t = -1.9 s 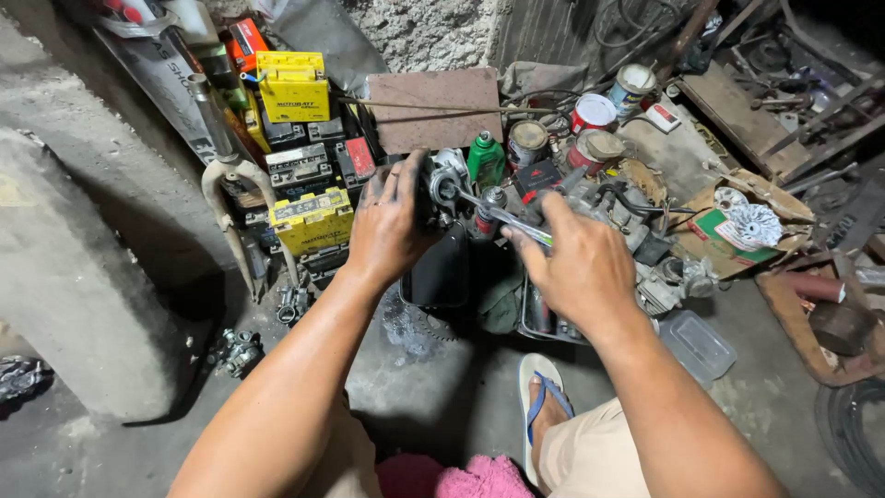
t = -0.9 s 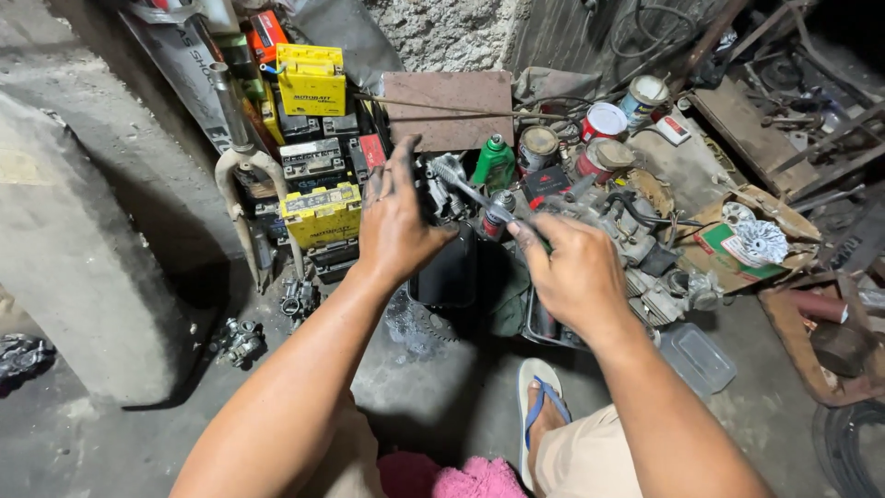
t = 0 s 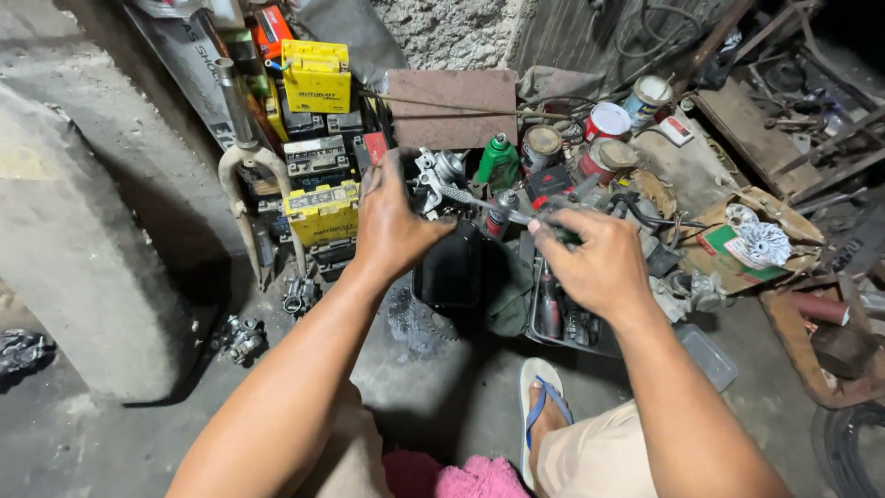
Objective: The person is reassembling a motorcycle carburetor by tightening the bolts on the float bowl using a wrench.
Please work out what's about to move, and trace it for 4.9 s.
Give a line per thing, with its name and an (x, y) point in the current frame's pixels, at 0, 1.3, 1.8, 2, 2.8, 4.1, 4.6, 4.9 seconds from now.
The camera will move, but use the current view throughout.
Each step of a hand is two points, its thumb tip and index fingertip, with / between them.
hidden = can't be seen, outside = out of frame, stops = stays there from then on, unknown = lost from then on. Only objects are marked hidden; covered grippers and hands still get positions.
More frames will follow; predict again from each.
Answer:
metal carburetor: (433, 180) (429, 181) (428, 182) (434, 189) (431, 198) (432, 189) (446, 192) (454, 194)
cleaning toothbrush: (514, 216) (526, 194) (536, 198) (506, 253) (532, 180) (505, 210) (508, 217) (509, 217)
left hand: (452, 228)/(413, 161) (442, 218)/(389, 126) (450, 219)/(401, 137) (450, 231)/(418, 153) (448, 224)/(409, 186) (456, 222)/(404, 172) (470, 232)/(417, 164) (471, 229)/(410, 149)
right hand: (541, 229)/(544, 226) (547, 220)/(546, 222) (542, 227)/(545, 226) (515, 267)/(519, 251) (551, 193)/(558, 196) (524, 225)/(536, 222) (526, 236)/(539, 230) (528, 234)/(538, 228)

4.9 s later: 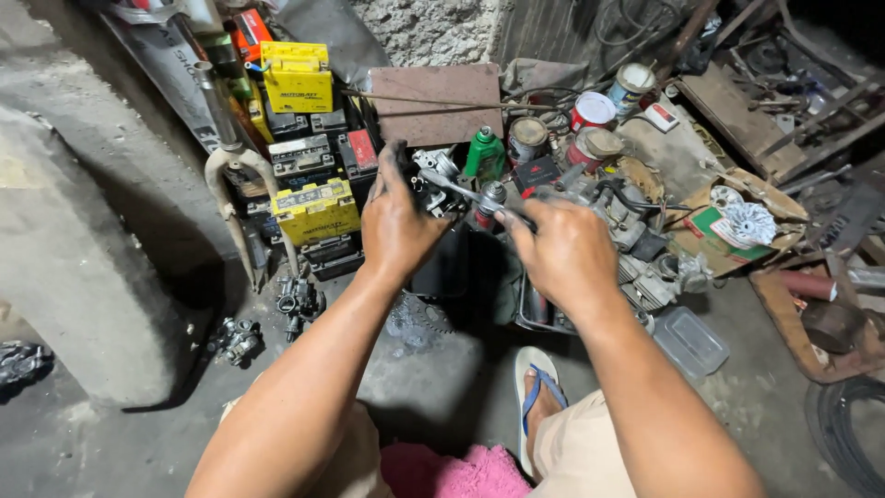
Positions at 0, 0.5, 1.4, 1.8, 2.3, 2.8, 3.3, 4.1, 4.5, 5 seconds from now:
metal carburetor: (434, 184) (431, 179) (434, 182) (417, 172) (424, 164) (434, 168) (442, 177) (447, 189) (456, 195) (459, 199)
cleaning toothbrush: (489, 205) (499, 191) (493, 195) (516, 176) (517, 170) (523, 166) (515, 172) (530, 171) (531, 187) (527, 187)
left hand: (453, 219)/(389, 141) (453, 216)/(390, 132) (449, 224)/(398, 131) (433, 215)/(385, 124) (412, 204)/(405, 140) (415, 206)/(419, 147) (427, 219)/(412, 150) (429, 230)/(450, 167) (438, 221)/(460, 177) (436, 217)/(456, 171)
right hand: (508, 220)/(519, 214) (517, 210)/(525, 211) (503, 218)/(515, 224) (534, 200)/(531, 202) (528, 181)/(541, 187) (540, 179)/(559, 177) (529, 182)/(549, 178) (541, 186)/(569, 178) (539, 194)/(567, 189) (538, 190)/(564, 190)

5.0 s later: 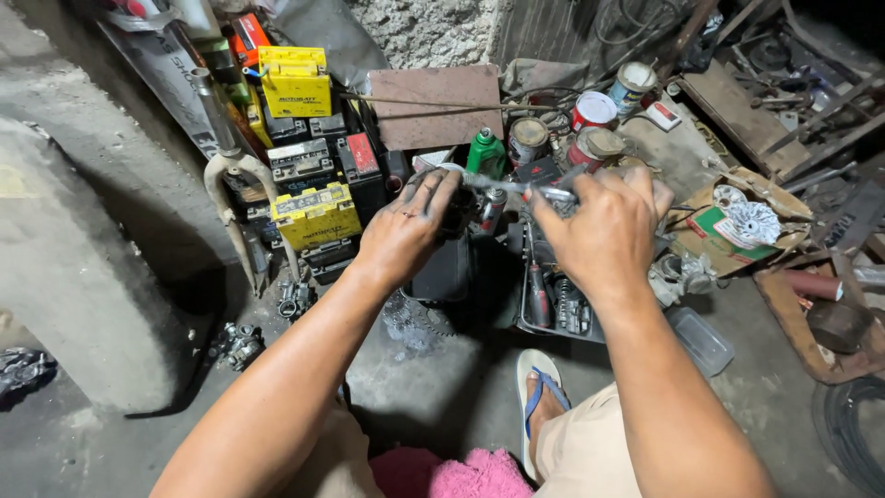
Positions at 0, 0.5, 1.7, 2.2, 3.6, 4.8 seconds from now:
metal carburetor: (458, 202) (471, 205) (461, 197) (444, 175) (386, 153) (420, 182)
cleaning toothbrush: (526, 190) (532, 181) (547, 171) (526, 181) (516, 176) (498, 194)
left hand: (435, 221)/(454, 175) (438, 220)/(461, 178) (462, 245)/(440, 167) (426, 188)/(422, 171) (402, 194)/(343, 145) (437, 221)/(388, 164)
right hand: (537, 193)/(563, 192) (539, 194)/(571, 189) (562, 179)/(578, 182) (545, 188)/(562, 202) (532, 195)/(532, 198) (513, 210)/(508, 213)

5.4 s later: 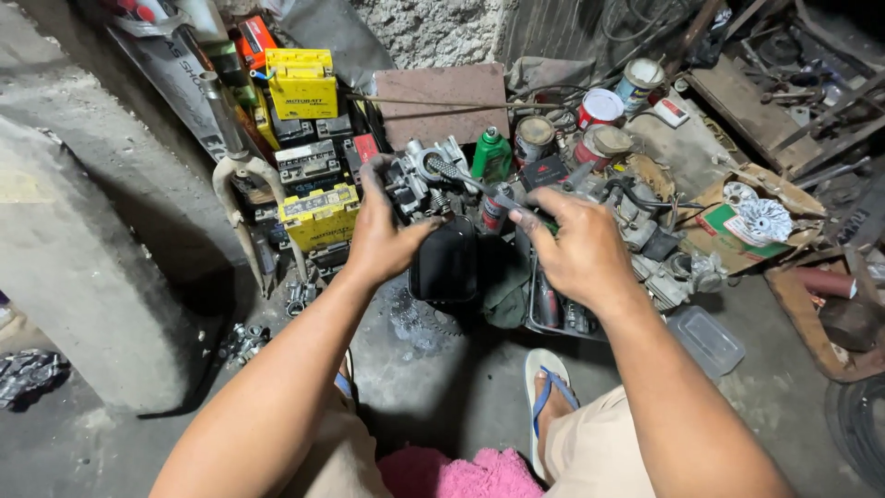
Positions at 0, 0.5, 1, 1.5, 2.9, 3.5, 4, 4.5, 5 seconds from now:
metal carburetor: (425, 180) (437, 191) (442, 188) (433, 181) (431, 188) (438, 199) (433, 202) (427, 191) (424, 181)
cleaning toothbrush: (502, 199) (500, 196) (515, 179) (525, 180) (504, 197) (492, 207) (497, 209) (521, 195) (528, 182)
left hand: (441, 217)/(388, 156) (453, 227)/(411, 169) (451, 227)/(409, 171) (455, 214)/(406, 164) (448, 219)/(395, 181) (466, 238)/(405, 193) (460, 239)/(402, 192) (449, 226)/(394, 178) (443, 211)/(394, 166)
right hand: (521, 214)/(522, 206) (521, 207)/(523, 202) (532, 194)/(540, 192) (541, 198)/(549, 193) (530, 209)/(533, 198) (507, 222)/(516, 211) (513, 219)/(521, 214) (536, 211)/(546, 205) (552, 195)/(549, 182)

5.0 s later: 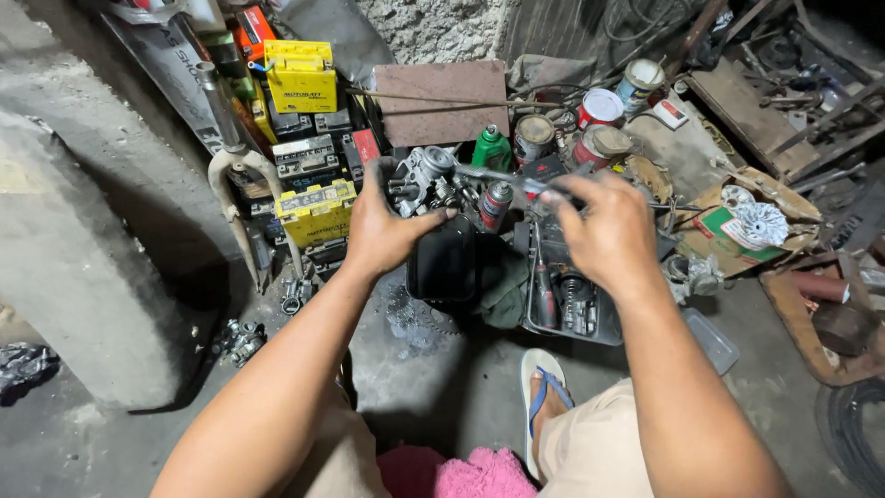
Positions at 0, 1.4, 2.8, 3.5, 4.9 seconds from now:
metal carburetor: (426, 183) (418, 183) (424, 182) (414, 187) (411, 171)
cleaning toothbrush: (531, 185) (526, 174) (550, 166) (501, 192) (480, 221)
left hand: (445, 213)/(396, 167) (436, 215)/(385, 166) (426, 200)/(404, 172) (401, 178)/(391, 192) (402, 170)/(392, 180)
right hand: (555, 199)/(552, 186) (547, 189)/(551, 175) (569, 180)/(574, 169) (527, 213)/(522, 197) (497, 246)/(490, 224)

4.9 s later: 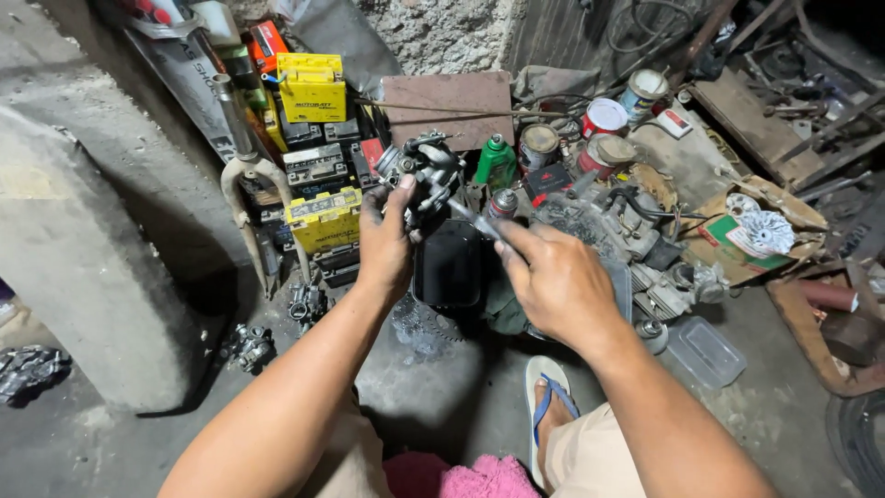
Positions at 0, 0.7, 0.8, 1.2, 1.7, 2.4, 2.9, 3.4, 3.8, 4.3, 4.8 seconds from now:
metal carburetor: (418, 178) (422, 176) (425, 177) (421, 177) (427, 160) (447, 161) (438, 164) (443, 169) (445, 173) (449, 177) (451, 179)
cleaning toothbrush: (485, 227) (495, 227) (499, 230) (494, 236) (475, 224) (503, 200) (502, 197) (513, 181) (520, 183) (526, 180) (531, 184)
left hand: (410, 177)/(399, 187) (412, 176)/(403, 188) (415, 172)/(405, 186) (392, 166)/(408, 179) (401, 152)/(427, 162) (430, 158)/(424, 170) (422, 165)/(418, 177) (431, 164)/(425, 180) (442, 163)/(429, 183) (441, 174)/(430, 188) (446, 174)/(434, 193)
right hand: (503, 251)/(495, 230) (514, 253)/(506, 234) (522, 251)/(513, 237) (514, 252)/(504, 239) (485, 244)/(477, 227) (515, 227)/(511, 209) (515, 222)/(515, 205) (532, 205)/(527, 186) (539, 206)/(533, 187) (542, 203)/(538, 181) (546, 207)/(542, 187)

